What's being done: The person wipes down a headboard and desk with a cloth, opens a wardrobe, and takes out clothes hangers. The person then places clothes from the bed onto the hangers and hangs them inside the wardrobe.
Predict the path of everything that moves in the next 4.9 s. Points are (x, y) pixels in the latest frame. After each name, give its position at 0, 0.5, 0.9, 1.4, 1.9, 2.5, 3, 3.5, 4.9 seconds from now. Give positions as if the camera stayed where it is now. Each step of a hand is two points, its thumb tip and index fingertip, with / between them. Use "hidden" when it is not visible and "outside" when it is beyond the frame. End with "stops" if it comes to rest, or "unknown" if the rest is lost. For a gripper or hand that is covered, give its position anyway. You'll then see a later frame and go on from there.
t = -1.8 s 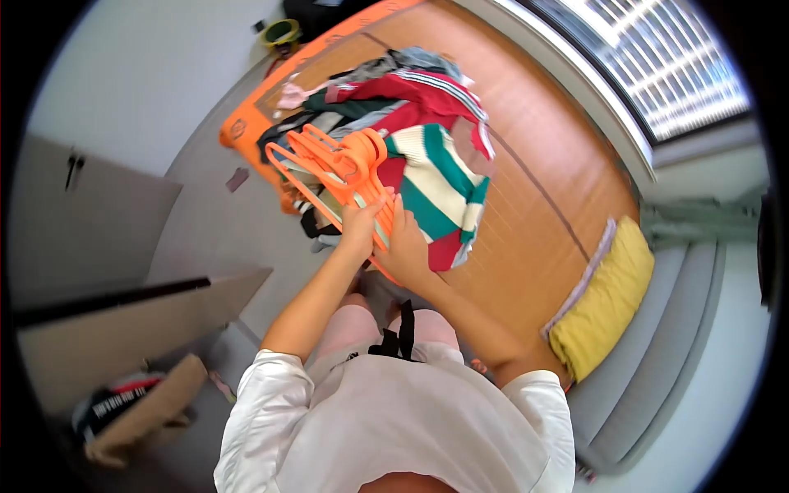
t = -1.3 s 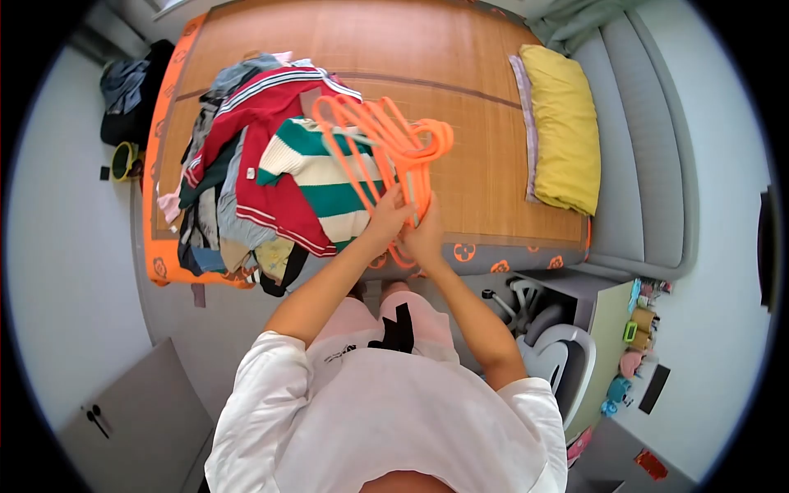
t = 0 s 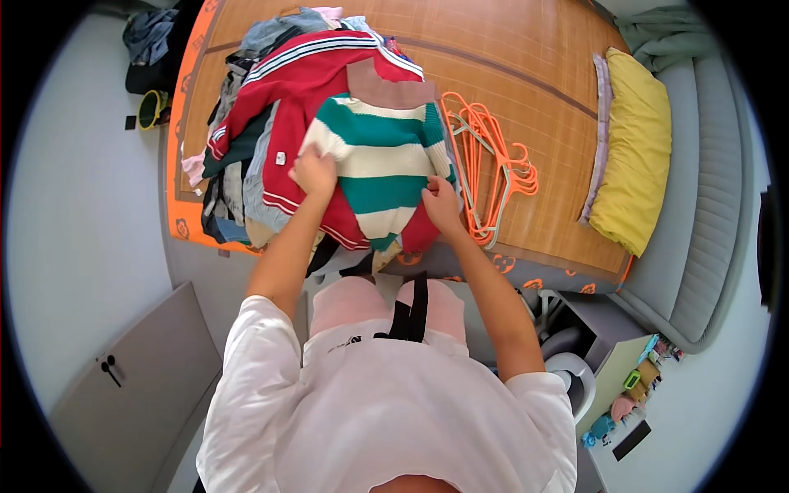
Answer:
green and cream striped sweater: (378, 160) (354, 181) (346, 196) (316, 148) (320, 172) (315, 181) (321, 179) (318, 182) (316, 185)
left hand: (327, 157)/(316, 146) (295, 172)/(298, 155) (284, 186)/(292, 168) (287, 188)/(269, 172) (267, 228)/(267, 219) (284, 114)/(258, 101) (285, 103)/(273, 110) (276, 96)/(268, 102) (261, 137)/(262, 127)
right hand: (424, 190)/(431, 178) (347, 173)/(336, 149) (359, 160)/(320, 146) (358, 164)/(372, 171) (375, 199)/(373, 191) (331, 136)/(335, 130) (352, 97)/(360, 98) (360, 110)/(357, 108) (376, 113)/(381, 102)

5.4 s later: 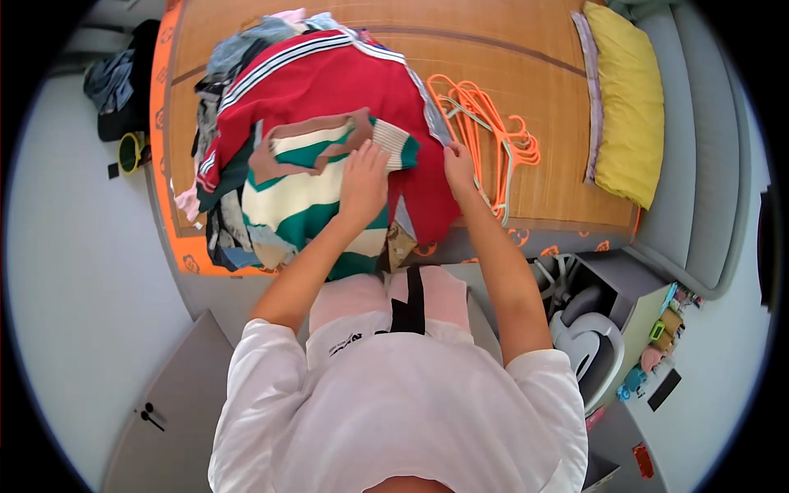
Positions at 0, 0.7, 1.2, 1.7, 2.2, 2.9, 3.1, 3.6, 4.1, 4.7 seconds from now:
green and cream striped sweater: (318, 187) (319, 188) (332, 203) (331, 221) (340, 226) (318, 241) (315, 250) (312, 335) (320, 434) (376, 468)
orange plastic hanger: hidden (472, 122) (371, 153) (275, 218) (280, 257) (236, 277) (243, 302) (292, 452) outside outside
left hand: (379, 176)/(385, 154) (418, 162)/(421, 151) (266, 155)/(263, 157) (283, 226)/(264, 222) (295, 251)/(284, 250) (232, 247)/(232, 251) (226, 280)/(233, 280) (277, 446)/(275, 439) outside outside
right hand: (446, 147)/(448, 144) (484, 111)/(476, 119) (388, 145)/(392, 144) (287, 185)/(294, 201) (335, 172)/(350, 155) (295, 208)/(300, 200) (292, 297)/(292, 292) (306, 424)/(280, 434) outside outside

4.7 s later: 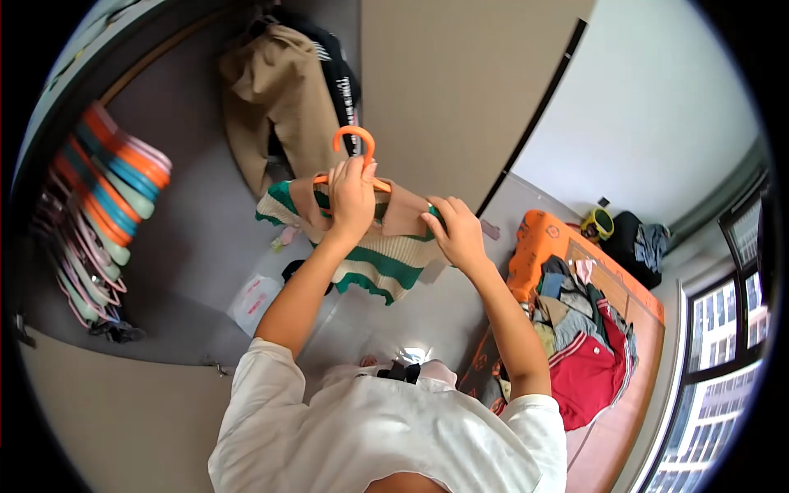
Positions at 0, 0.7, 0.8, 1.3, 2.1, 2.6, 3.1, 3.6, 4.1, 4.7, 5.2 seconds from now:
green and cream striped sweater: (367, 237) (265, 107) (258, 90) (259, 89) (274, 100) (274, 100) (274, 100) hidden hidden hidden hidden
orange plastic hanger: (357, 179) (246, 45) (244, 24) (247, 23) (248, 26) (248, 26) hidden hidden hidden hidden hidden
red jacket with white stripes: (589, 370) (589, 370) (589, 370) (589, 370) (589, 370) (589, 370) (589, 370) (589, 370) (589, 370) (589, 370) (579, 385)
left hand: (375, 166)/(371, 166) (287, 89)/(272, 70) (288, 72)/(272, 57) (287, 72)/(275, 61) (297, 129)/(295, 120) (442, 218)/(448, 212) (598, 322)/(599, 320) (605, 355)/(608, 352) (612, 345)/(622, 342) (621, 346)/(624, 346) (614, 361)/(622, 360)
right hand: (425, 216)/(432, 199) (298, 64)/(299, 58) (286, 38)/(289, 35) (281, 32)/(287, 31) (349, 103)/(352, 89) (516, 242)/(520, 232) (611, 355)/(616, 350) (604, 386)/(607, 384) (606, 367)/(616, 368) (603, 367)/(605, 370) (602, 382)/(602, 384)

